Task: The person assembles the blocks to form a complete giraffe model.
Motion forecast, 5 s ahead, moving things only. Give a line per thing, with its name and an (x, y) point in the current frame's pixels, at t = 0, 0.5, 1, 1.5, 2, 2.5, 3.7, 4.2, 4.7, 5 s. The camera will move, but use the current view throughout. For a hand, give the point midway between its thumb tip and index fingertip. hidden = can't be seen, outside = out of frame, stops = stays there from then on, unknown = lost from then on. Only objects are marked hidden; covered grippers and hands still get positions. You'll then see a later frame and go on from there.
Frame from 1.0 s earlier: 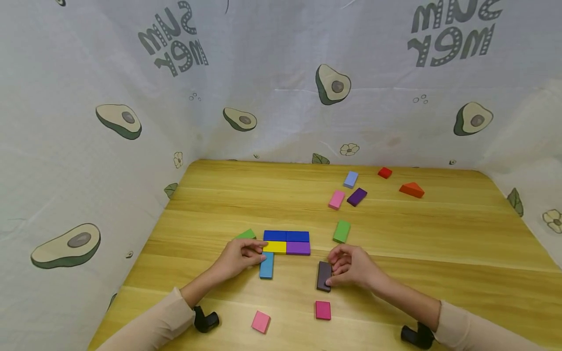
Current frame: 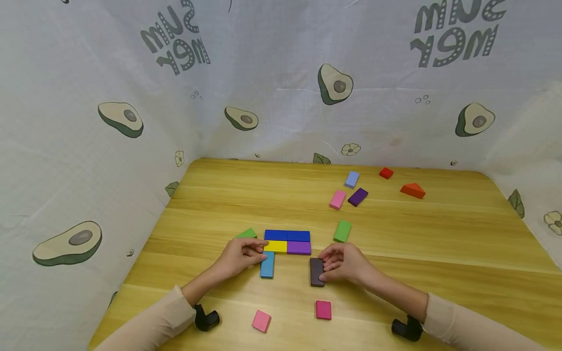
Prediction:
dark brown rectangular block: (317, 272) (312, 269) (308, 268) stops
left hand: (277, 253) (277, 253) (277, 253) (277, 253) (277, 253) (277, 253) (277, 252) (275, 256) (273, 284) (272, 301)
right hand: (331, 272) (327, 269) (324, 268) (322, 267) (323, 267) (322, 267) (317, 251) stops

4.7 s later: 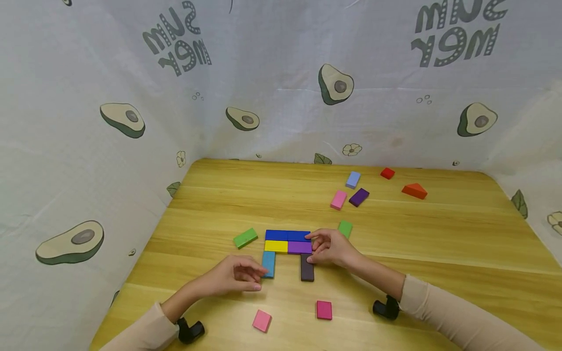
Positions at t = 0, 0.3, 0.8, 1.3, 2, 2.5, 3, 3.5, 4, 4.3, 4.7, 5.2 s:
light pink square block: (262, 321) (262, 321) (262, 321) (262, 321) (262, 320) (264, 308) (264, 291) (266, 284) stops
left hand: (273, 284) (272, 301) (272, 314) (271, 321) (270, 323) (271, 312) (272, 295) (273, 289) (273, 288) (273, 288) (273, 286) (275, 272)

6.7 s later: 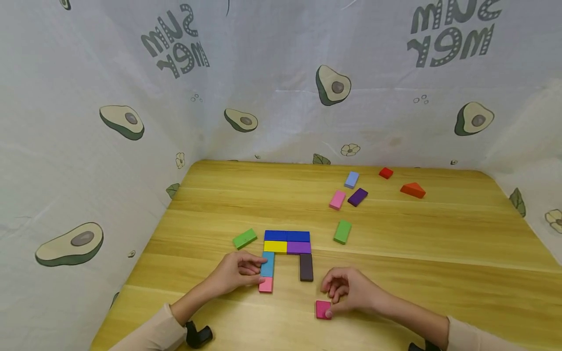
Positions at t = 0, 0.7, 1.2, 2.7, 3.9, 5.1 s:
magenta square block: (323, 309) (321, 304) (315, 294) (307, 288) stops
left hand: (275, 272) (275, 273) (275, 273) (275, 273) (271, 265) (249, 240)
right hand: (336, 305) (334, 308) (328, 297) (320, 289) (316, 256) (316, 256)

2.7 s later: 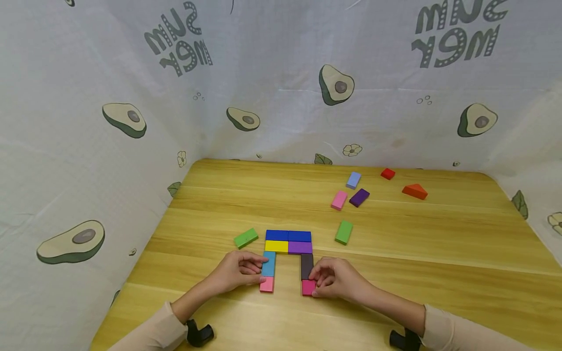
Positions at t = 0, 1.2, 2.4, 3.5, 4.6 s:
left hand: (276, 272) (272, 265) (250, 239) (253, 248) (259, 250)
right hand: (321, 289) (317, 256) stops

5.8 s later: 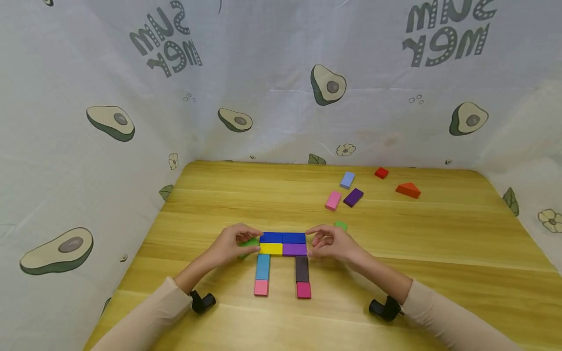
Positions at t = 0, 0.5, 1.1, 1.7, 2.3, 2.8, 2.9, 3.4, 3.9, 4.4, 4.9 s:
green rectangular block: (341, 226) (341, 226) (338, 232) (334, 230) (322, 230) (316, 232) stops
right hand: (318, 245) (346, 226) (353, 230) (349, 230) (337, 230) (330, 232) (330, 232) (328, 233) (329, 231) (341, 206) (347, 198)

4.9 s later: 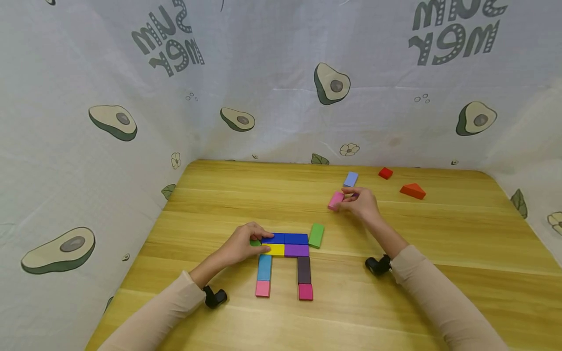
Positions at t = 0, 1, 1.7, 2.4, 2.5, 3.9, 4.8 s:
pink rectangular block: (335, 201) (335, 202) (331, 204) (327, 209) (326, 210) (322, 215) (322, 216)
right hand: (351, 199) (350, 202) (345, 204) (342, 208) (341, 208) (335, 215) (334, 216)

